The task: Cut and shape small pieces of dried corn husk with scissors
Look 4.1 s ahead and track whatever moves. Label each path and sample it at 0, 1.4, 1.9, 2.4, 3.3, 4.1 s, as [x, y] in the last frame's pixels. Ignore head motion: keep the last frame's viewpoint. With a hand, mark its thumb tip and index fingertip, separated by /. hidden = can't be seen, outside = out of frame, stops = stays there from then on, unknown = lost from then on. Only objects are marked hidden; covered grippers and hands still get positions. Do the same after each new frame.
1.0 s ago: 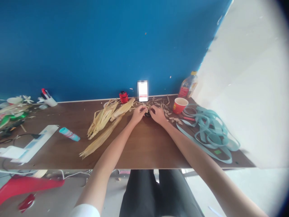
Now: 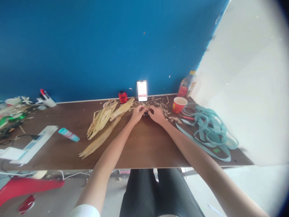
left hand: [147, 108]/[146, 109] [146, 112]/[148, 113] [146, 112]/[148, 113] [146, 111]/[148, 113] [146, 111]/[148, 114] [145, 112]/[148, 116]

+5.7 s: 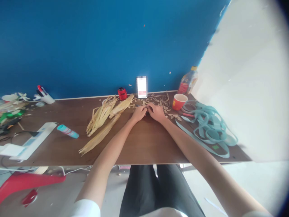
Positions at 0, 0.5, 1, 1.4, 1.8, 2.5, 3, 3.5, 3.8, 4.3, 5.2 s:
left hand: [146, 109]/[148, 113] [145, 108]/[146, 113] [145, 109]/[148, 112] [145, 109]/[148, 111] [145, 109]/[149, 111] [145, 108]/[150, 105] [145, 108]/[150, 102] [147, 108]/[148, 104] [147, 106]/[148, 107] stops

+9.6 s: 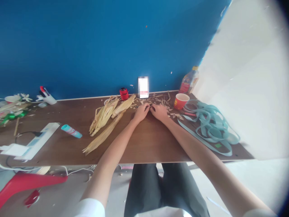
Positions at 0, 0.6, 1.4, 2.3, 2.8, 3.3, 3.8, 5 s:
right hand: [152, 108]/[152, 108] [151, 108]/[151, 108] [152, 108]/[152, 109] [153, 108]/[153, 110] [152, 108]/[153, 108] [153, 107]/[152, 108] [153, 104]/[152, 104] [153, 106]/[150, 101]

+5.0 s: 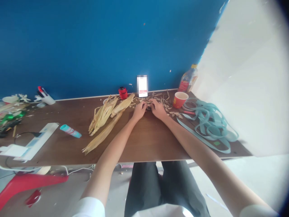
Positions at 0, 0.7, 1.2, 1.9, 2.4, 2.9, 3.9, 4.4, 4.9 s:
right hand: [152, 105]/[149, 100] [152, 104]/[150, 100] [151, 105]/[149, 104] [149, 106]/[148, 105] [149, 106]/[149, 105] [150, 107]/[150, 106] [151, 105]/[149, 103] [151, 105]/[150, 104] [150, 105]/[147, 105]

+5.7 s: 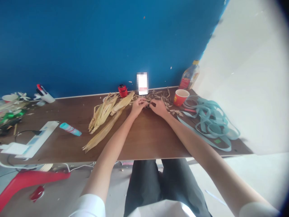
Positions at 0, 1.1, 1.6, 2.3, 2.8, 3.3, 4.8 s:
left hand: [147, 103]/[146, 101] [150, 106]/[149, 101] [148, 103]/[147, 103] [148, 105]/[149, 106] [146, 105]/[148, 108] [147, 105]/[149, 108] [147, 107]/[145, 109]

